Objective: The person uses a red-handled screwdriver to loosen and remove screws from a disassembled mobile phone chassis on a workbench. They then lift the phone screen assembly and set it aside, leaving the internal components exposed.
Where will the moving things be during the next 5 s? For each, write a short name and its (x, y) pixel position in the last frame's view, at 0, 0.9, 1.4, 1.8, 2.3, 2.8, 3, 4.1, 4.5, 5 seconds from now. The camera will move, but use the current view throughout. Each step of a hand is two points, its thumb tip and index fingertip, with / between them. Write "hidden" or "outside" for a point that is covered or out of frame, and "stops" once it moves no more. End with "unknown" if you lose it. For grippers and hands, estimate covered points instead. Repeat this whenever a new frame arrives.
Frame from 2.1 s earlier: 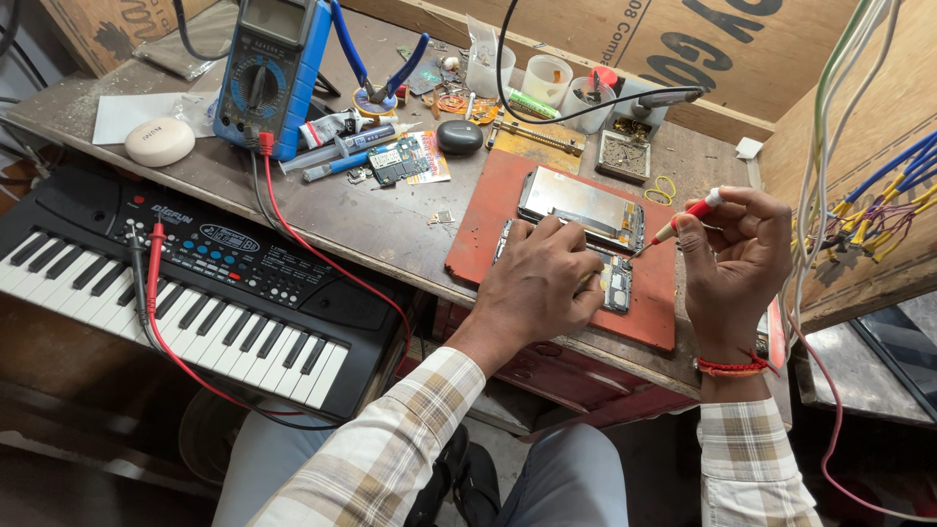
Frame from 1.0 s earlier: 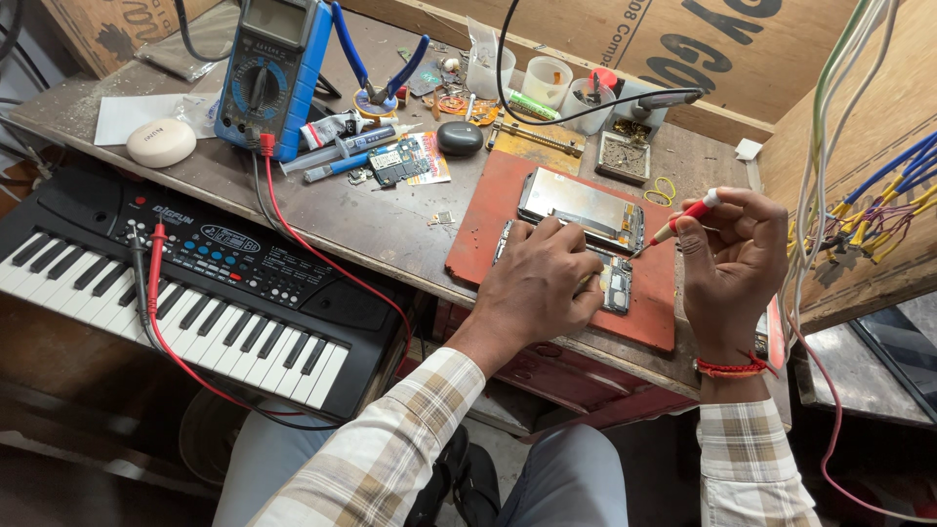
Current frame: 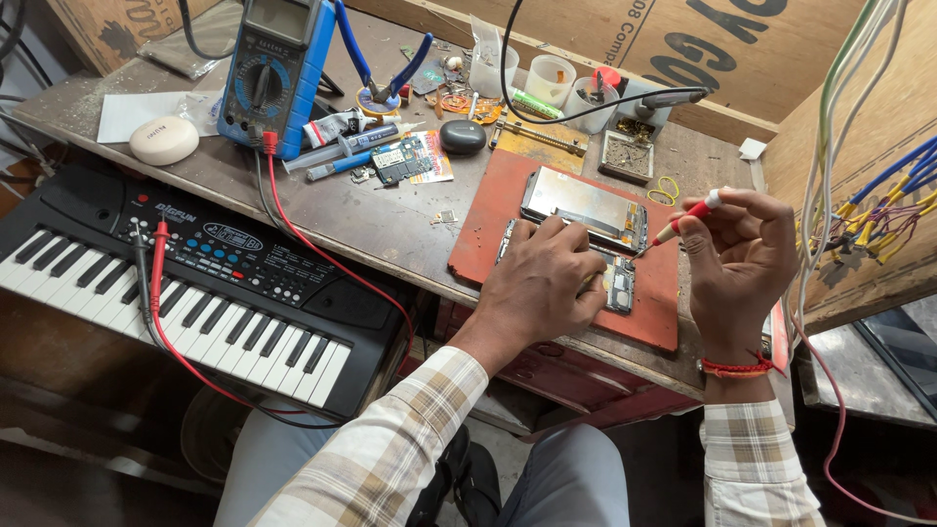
red-handled screwdriver: (679, 222) (661, 217) (663, 217) (649, 215) (654, 215) (645, 212) (647, 215) (631, 209) (679, 217) (650, 283)
left hand: (597, 283)/(595, 275) (593, 281)/(587, 276) (590, 281)/(586, 278) (584, 279)/(579, 272) (577, 276)/(575, 266) stops
right hand: (685, 214)/(721, 200) (670, 217)/(700, 198) (666, 204)/(697, 192) (656, 199)/(684, 195) (659, 200)/(685, 202) (643, 201)/(672, 200) (649, 204)/(679, 202) (629, 203)/(648, 191) (671, 218)/(687, 199) (620, 287)/(641, 263)

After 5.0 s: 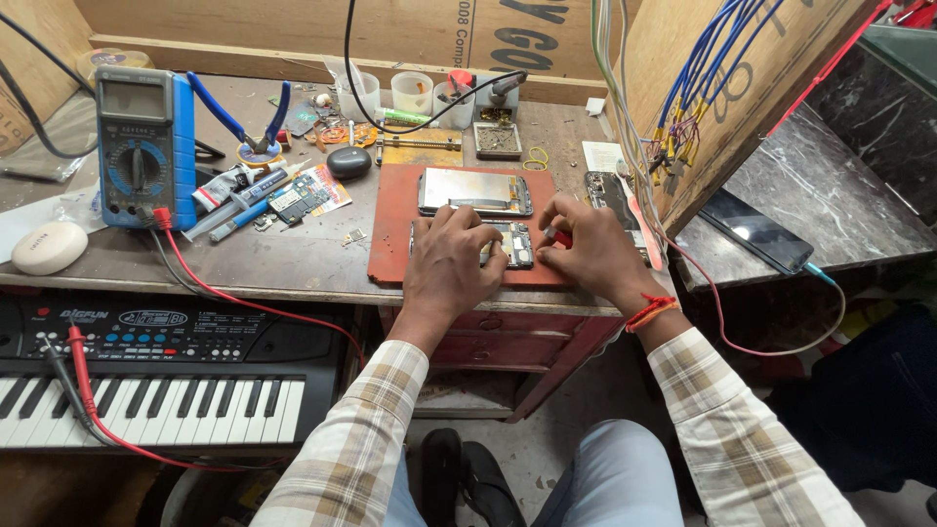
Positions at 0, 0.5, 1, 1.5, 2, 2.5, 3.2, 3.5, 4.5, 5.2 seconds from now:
red-handled screwdriver: (562, 239) (564, 230) (562, 228) (568, 228) (568, 229) (568, 230) (572, 229) (571, 231) (583, 225) (584, 201)
left hand: (498, 247)/(495, 245) (498, 247)/(494, 247) (504, 250)/(498, 248) (506, 250)/(501, 247) (507, 250)/(502, 248) (509, 249)/(503, 249) (512, 249)/(504, 250) (512, 249)/(504, 250) (512, 249)/(505, 250) (520, 253)/(505, 251)
right hand: (540, 251)/(549, 225) (542, 237)/(551, 217) (535, 232)/(550, 214) (540, 233)/(555, 216) (540, 233)/(554, 216) (541, 235)/(552, 222) (543, 234)/(555, 219) (542, 239)/(554, 222) (561, 221)/(562, 213) (583, 196)/(601, 169)

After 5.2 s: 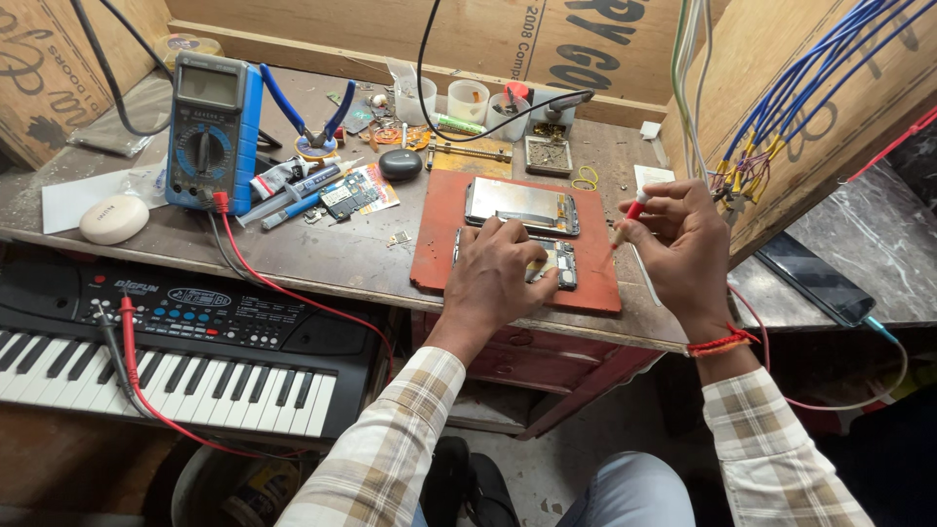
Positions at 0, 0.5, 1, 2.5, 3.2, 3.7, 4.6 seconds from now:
red-handled screwdriver: (625, 225) (604, 221) (601, 220) (584, 214) (588, 218) (584, 217) (587, 247)
right hand: (625, 219)/(648, 194) (608, 214)/(637, 191) (600, 216)/(627, 192) (587, 207)/(607, 199) (590, 204)/(612, 202) (583, 208)/(602, 202) (571, 244)/(571, 226)

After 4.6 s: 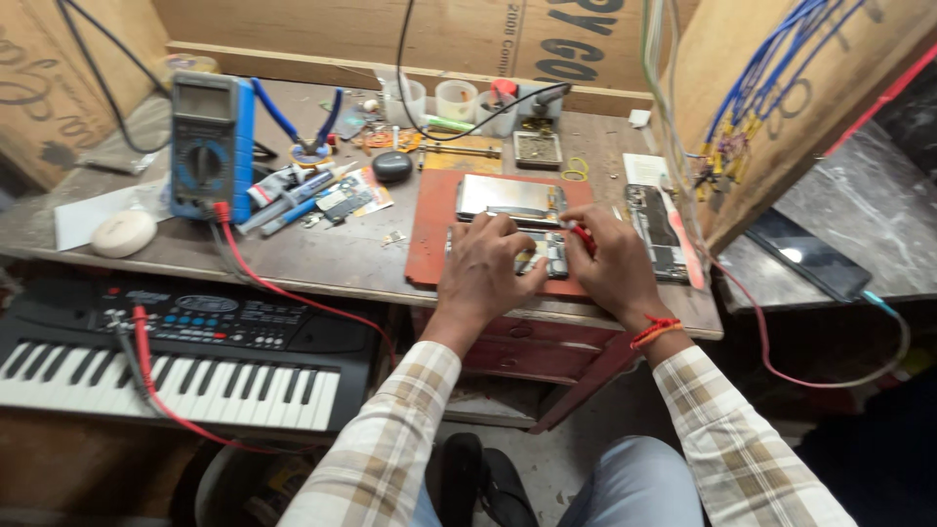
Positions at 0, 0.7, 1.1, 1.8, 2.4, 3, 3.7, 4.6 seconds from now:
red-handled screwdriver: (584, 237) (590, 234) (594, 233) (593, 234) (595, 233) (583, 249) (593, 255) (606, 237)
left hand: (544, 261)/(529, 252) (421, 235)/(422, 229) (417, 239)/(416, 240) (417, 237)/(417, 239) (420, 234)/(413, 237) (518, 226)/(513, 225) (563, 232)/(558, 233) (517, 233)/(518, 229)
right hand: (569, 235)/(568, 217) (577, 234)/(574, 216) (582, 226)/(583, 210) (580, 228)/(581, 212) (581, 228)/(582, 211) (562, 241)/(568, 227) (579, 247)/(570, 233) (587, 224)/(592, 224)

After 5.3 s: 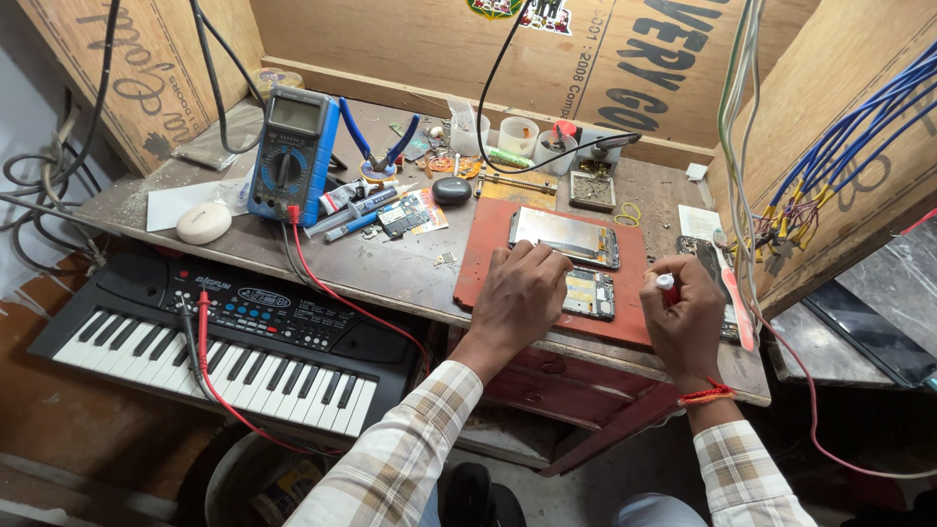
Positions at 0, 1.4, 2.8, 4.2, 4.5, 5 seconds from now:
red-handled screwdriver: (669, 291) (646, 270) (632, 270) (643, 275) (642, 279) (654, 263)
right hand: (651, 273)/(655, 274) (619, 279)/(614, 272) (614, 285)/(608, 276) (624, 287)/(614, 279) (625, 289)/(609, 279) (635, 277)/(620, 262)

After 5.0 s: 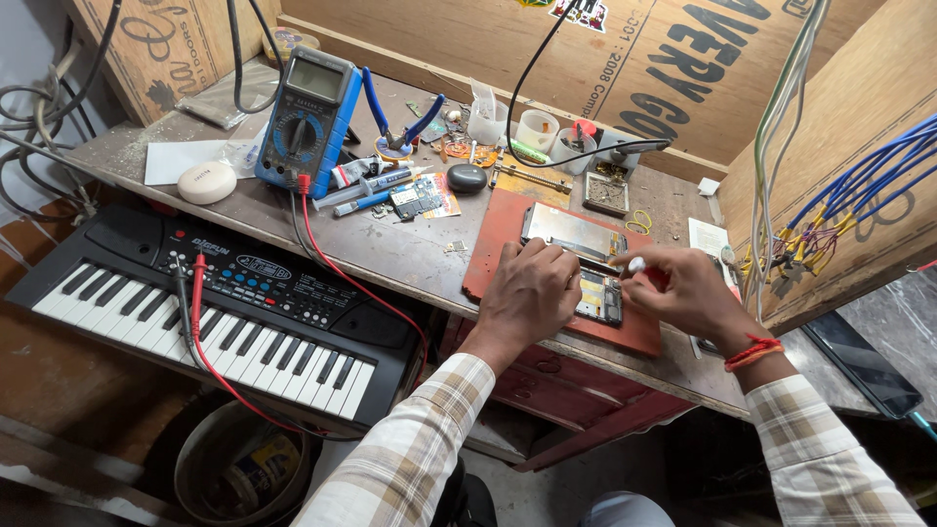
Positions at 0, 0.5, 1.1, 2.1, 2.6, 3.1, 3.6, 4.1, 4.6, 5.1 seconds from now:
red-handled screwdriver: (651, 274) (669, 250) (677, 270) (637, 253) (632, 255) (618, 253) (610, 253) stops
left hand: (576, 279)/(568, 280) (582, 313)/(579, 305) (582, 317)/(579, 305) (576, 317)/(573, 304) stops
right hand: (631, 285)/(618, 269) (662, 240)/(669, 227) (673, 269)/(681, 256) (645, 246)/(669, 227) (641, 246)/(665, 228) (622, 243)/(638, 228) (614, 240)/(630, 230) stops

